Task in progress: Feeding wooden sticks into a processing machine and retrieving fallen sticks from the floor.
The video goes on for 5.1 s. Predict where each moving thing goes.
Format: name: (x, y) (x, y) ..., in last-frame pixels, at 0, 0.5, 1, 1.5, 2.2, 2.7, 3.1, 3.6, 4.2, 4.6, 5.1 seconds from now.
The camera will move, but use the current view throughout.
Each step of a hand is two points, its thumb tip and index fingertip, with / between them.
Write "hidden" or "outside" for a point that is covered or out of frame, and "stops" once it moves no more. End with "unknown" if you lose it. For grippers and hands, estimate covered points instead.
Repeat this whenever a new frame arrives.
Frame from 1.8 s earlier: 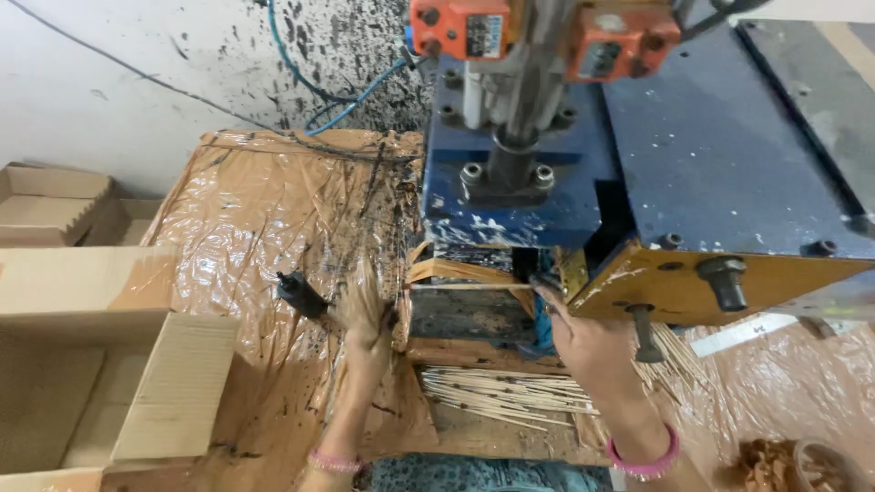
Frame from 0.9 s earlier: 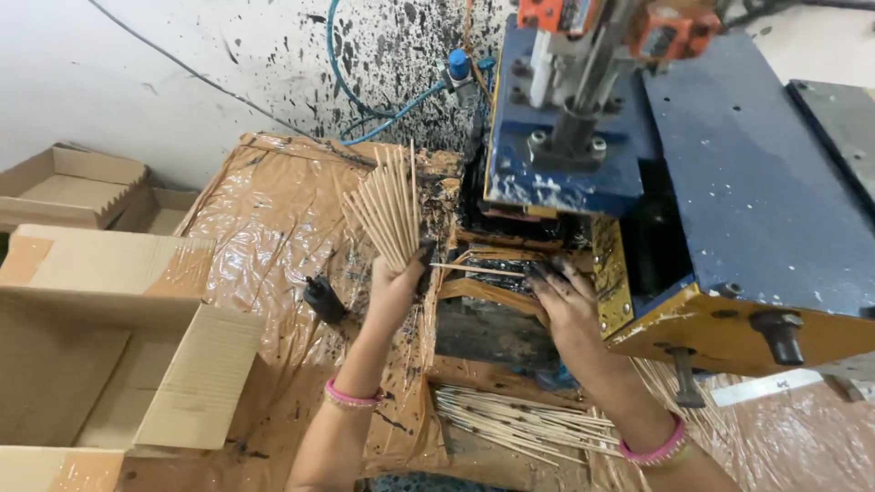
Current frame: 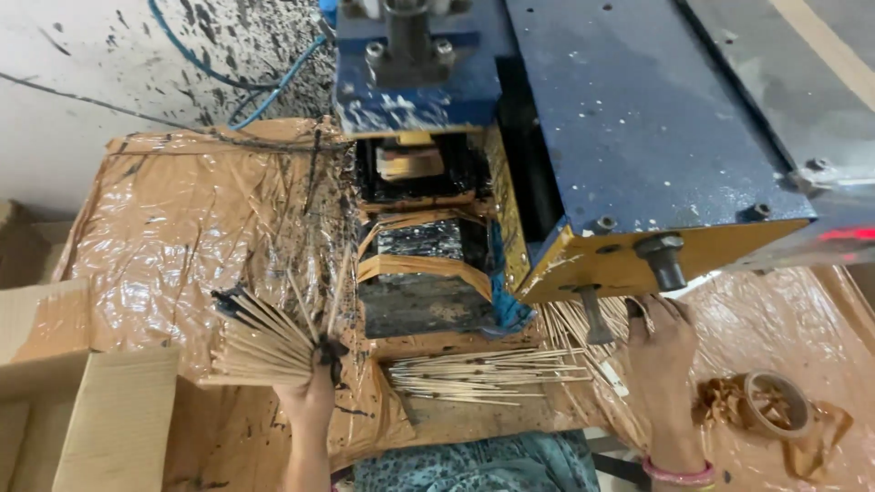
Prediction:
bundle of wooden sticks: (271, 347) (280, 242) (299, 215) (255, 334) (304, 203) (298, 216) (251, 348) (286, 232) (289, 209) (221, 342) (274, 251)
thin wooden stick: (338, 294) (405, 278) (384, 246) hidden hidden hidden hidden hidden hidden hidden hidden
thin wooden stick: hidden (328, 212) (331, 184) (309, 287) (422, 241) hidden hidden hidden hidden hidden hidden
thin wooden stick: hidden hidden hidden hidden hidden hidden hidden (339, 199) (314, 250) (298, 283) (400, 284)
left hand: (326, 347)/(335, 337) (327, 281)/(332, 281) (347, 252)/(351, 254) (308, 344)/(317, 334) (348, 246)/(352, 244) (337, 253)/(336, 242) (310, 362)/(313, 353) (330, 273)/(334, 262) (335, 250)/(339, 244) (280, 345)/(285, 329) (318, 289)/(314, 264)
right hand: (636, 310)/(639, 297) (479, 293)/(467, 285) (495, 276)/(500, 279) (625, 313)/(625, 297) (490, 242)/(504, 219) (508, 241)/(506, 219) (604, 326)/(613, 299) (468, 273)/(461, 264) (479, 258)/(479, 252) (618, 322)/(619, 300) (475, 302)/(461, 281)

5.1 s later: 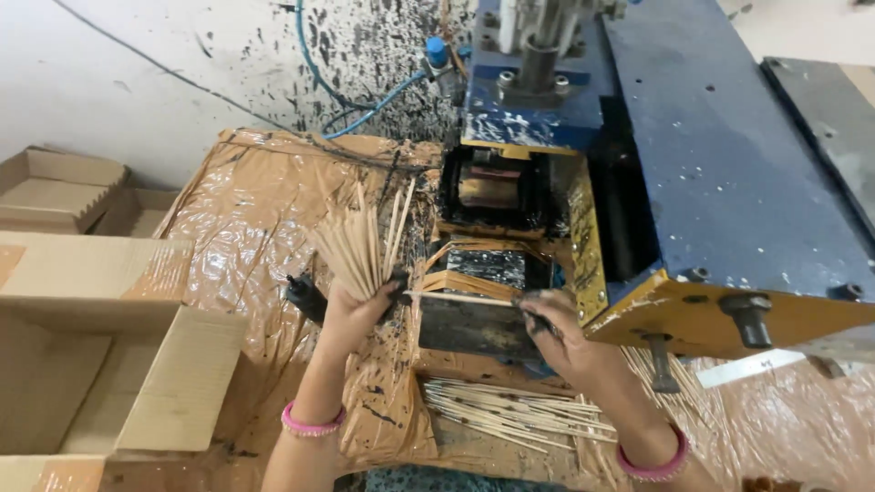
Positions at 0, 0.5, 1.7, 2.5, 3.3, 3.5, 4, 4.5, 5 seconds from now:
bundle of wooden sticks: (358, 246) (390, 203) (378, 202) (318, 297) (384, 202) (387, 200) (364, 308) (449, 359) (402, 192)
thin wooden stick: (465, 298) (445, 256) hidden hidden hidden hidden hidden hidden hidden
thin wooden stick: hidden hidden (471, 252) (547, 267) hidden hidden hidden hidden hidden
thin wooden stick: hidden hidden hidden hidden (478, 256) (456, 252) (536, 279) hidden hidden
thin wooden stick: hidden hidden hidden hidden hidden hidden hidden (495, 353) (483, 253)
left hand: (389, 289)/(390, 264) (420, 250)/(424, 246) (408, 246)/(411, 238) (360, 315)/(366, 311) (416, 245)/(415, 248) (423, 243)/(426, 241) (382, 332)/(386, 318) (425, 374)/(436, 362) (425, 240)/(429, 240)
right hand: (534, 328)/(524, 305) (554, 299)/(546, 282) (537, 275)/(535, 258) (652, 353)/(652, 338) (549, 281)/(530, 267) (556, 293)/(539, 265) (630, 334)/(631, 338) (537, 360)/(536, 341) (554, 277)/(538, 259)

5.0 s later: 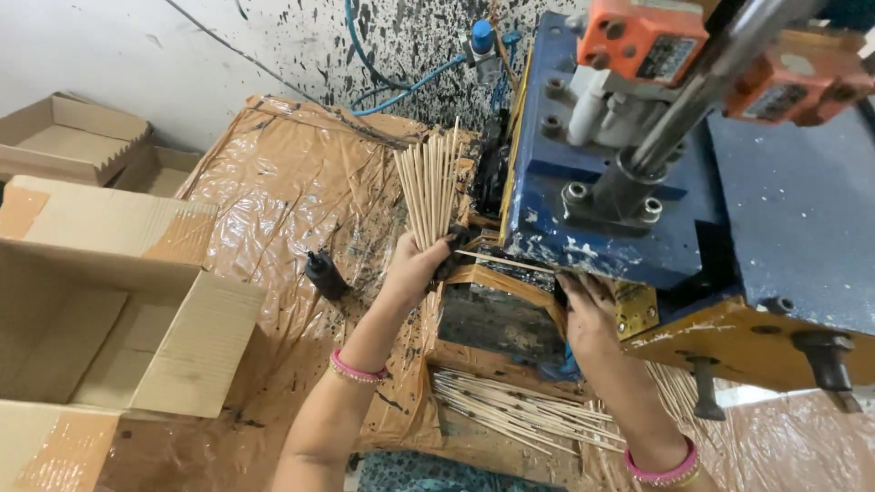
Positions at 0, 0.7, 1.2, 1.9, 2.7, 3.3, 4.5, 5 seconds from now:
bundle of wooden sticks: (429, 191) (327, 298) (406, 257) (427, 194) (401, 257) (433, 179) (430, 171) (421, 241)
thin wooden stick: hidden hidden (498, 316) (514, 253) hidden hidden hidden hidden
thin wooden stick: hidden hidden (461, 238) (461, 168) (488, 305) (485, 232) (497, 251) (505, 296)
left hand: (448, 242)/(452, 243) (366, 320)/(372, 326) (422, 300)/(431, 294) (453, 243)/(459, 247) (419, 294)/(429, 279) (450, 228)/(453, 229) (440, 217)/(440, 216) (437, 277)/(437, 290)
right hand: (576, 293)/(562, 273) (689, 391)/(696, 375) (572, 348)/(574, 324) (588, 287)/(575, 269) (571, 331)/(566, 310) (580, 277)/(574, 256) (567, 278)/(546, 262) (583, 334)/(575, 311)

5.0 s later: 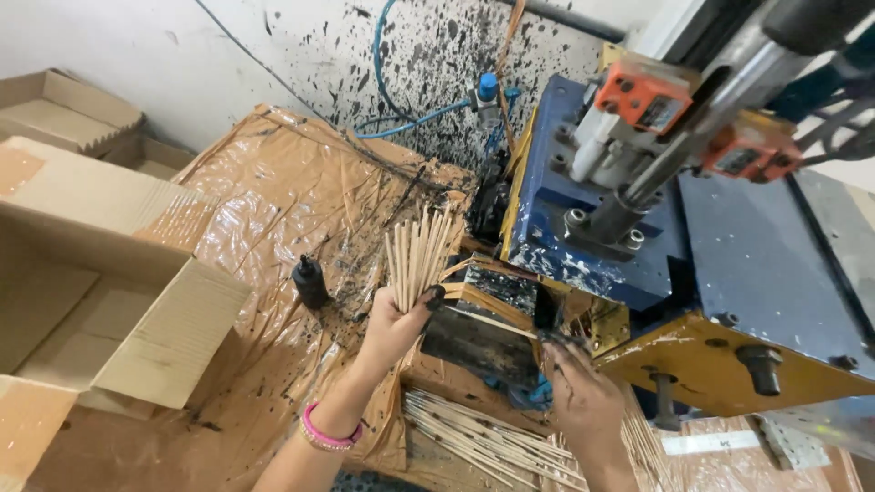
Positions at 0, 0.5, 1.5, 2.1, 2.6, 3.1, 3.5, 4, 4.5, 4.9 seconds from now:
bundle of wooden sticks: (416, 260) (416, 216) hidden (453, 358) (441, 216) (412, 259) (340, 367) (426, 212) (443, 214) (335, 310)
thin wooden stick: (489, 321) (489, 276) (479, 267) hidden hidden hidden hidden hidden hidden hidden
thin wooden stick: hidden hidden hidden (513, 377) (508, 283) (526, 296) hidden hidden hidden hidden
thin wooden stick: hidden hidden hidden hidden hidden hidden (402, 340) (491, 278) (480, 266) hidden
left hand: (427, 296)/(426, 309) (432, 262)/(426, 276) unknown
right hand: (560, 363)/(554, 341) (541, 312)/(532, 295) (542, 321)/(545, 304) (557, 390)/(556, 372) (574, 319)/(561, 301) (598, 326)/(588, 315) (606, 407)/(626, 380) (550, 310)/(544, 299) (579, 334)/(578, 317) (691, 408)/(696, 386)

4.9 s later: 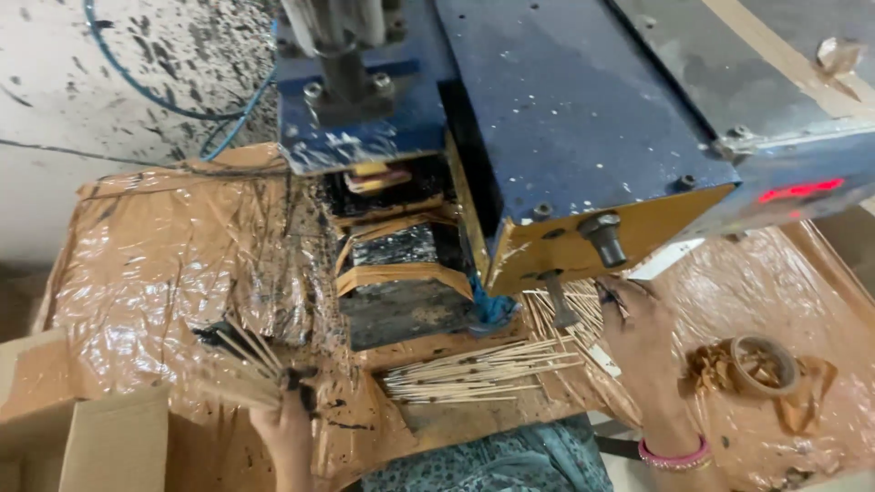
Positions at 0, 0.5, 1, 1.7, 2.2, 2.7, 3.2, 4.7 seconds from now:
bundle of wooden sticks: (243, 369) (324, 313) (324, 219) (293, 424) (283, 246) (301, 224) (290, 360) (251, 409)
thin wooden stick: hidden (420, 325) (386, 257) hidden hidden hidden hidden hidden
thin wooden stick: hidden hidden hidden hidden (392, 269) (404, 247) hidden hidden
left hand: (294, 377)/(302, 376) (349, 344)/(361, 339) (360, 258)/(357, 254) (326, 395)/(331, 382) (322, 288)/(328, 287) (346, 253)/(349, 260) (333, 371)/(339, 365) (290, 415)/(295, 413)
right hand: (608, 298)/(605, 275) (479, 324)/(470, 304) (498, 272)/(486, 256) (575, 331)/(581, 301) (469, 271)/(455, 260) (481, 260)/(472, 245) (601, 320)/(605, 286) (598, 324)/(599, 299)

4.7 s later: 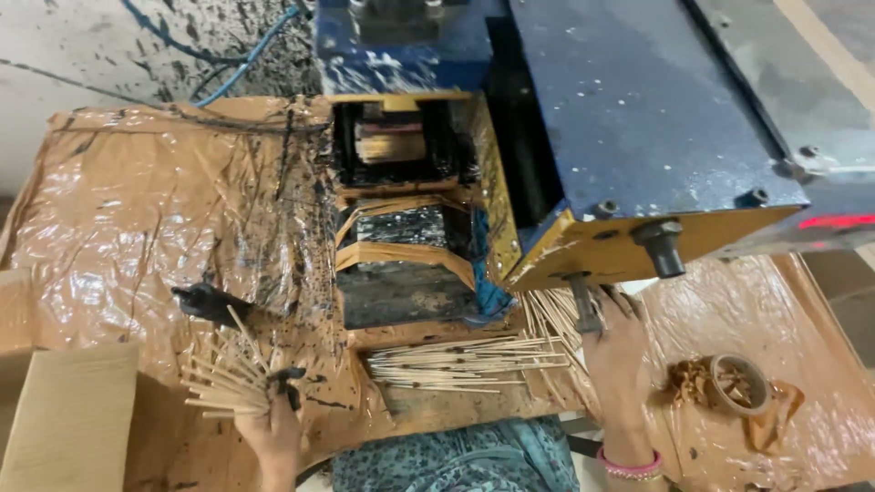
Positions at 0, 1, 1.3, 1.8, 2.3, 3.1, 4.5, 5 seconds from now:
bundle of wooden sticks: (230, 380) (300, 177) (286, 227) (416, 347) (305, 174) (270, 240) (307, 416) (278, 412)
thin wooden stick: hidden (383, 220) (429, 239) hidden hidden hidden hidden hidden
thin wooden stick: hidden hidden hidden (463, 340) (400, 220) (407, 245) (407, 324) (407, 333)
left hand: (271, 387)/(276, 385) (344, 213)/(348, 221) (328, 265)/(335, 269) (403, 368)/(405, 365) (341, 219)/(342, 229) (322, 256)/(323, 278) (323, 338)/(331, 339) (311, 351)/(322, 344)
right hand: (596, 313)/(599, 287) (496, 242)/(491, 226) (515, 260)/(503, 240) (495, 346)/(490, 320) (478, 236)/(453, 215) (490, 262)/(481, 241) (499, 313)/(492, 310) (497, 320)/(489, 312)

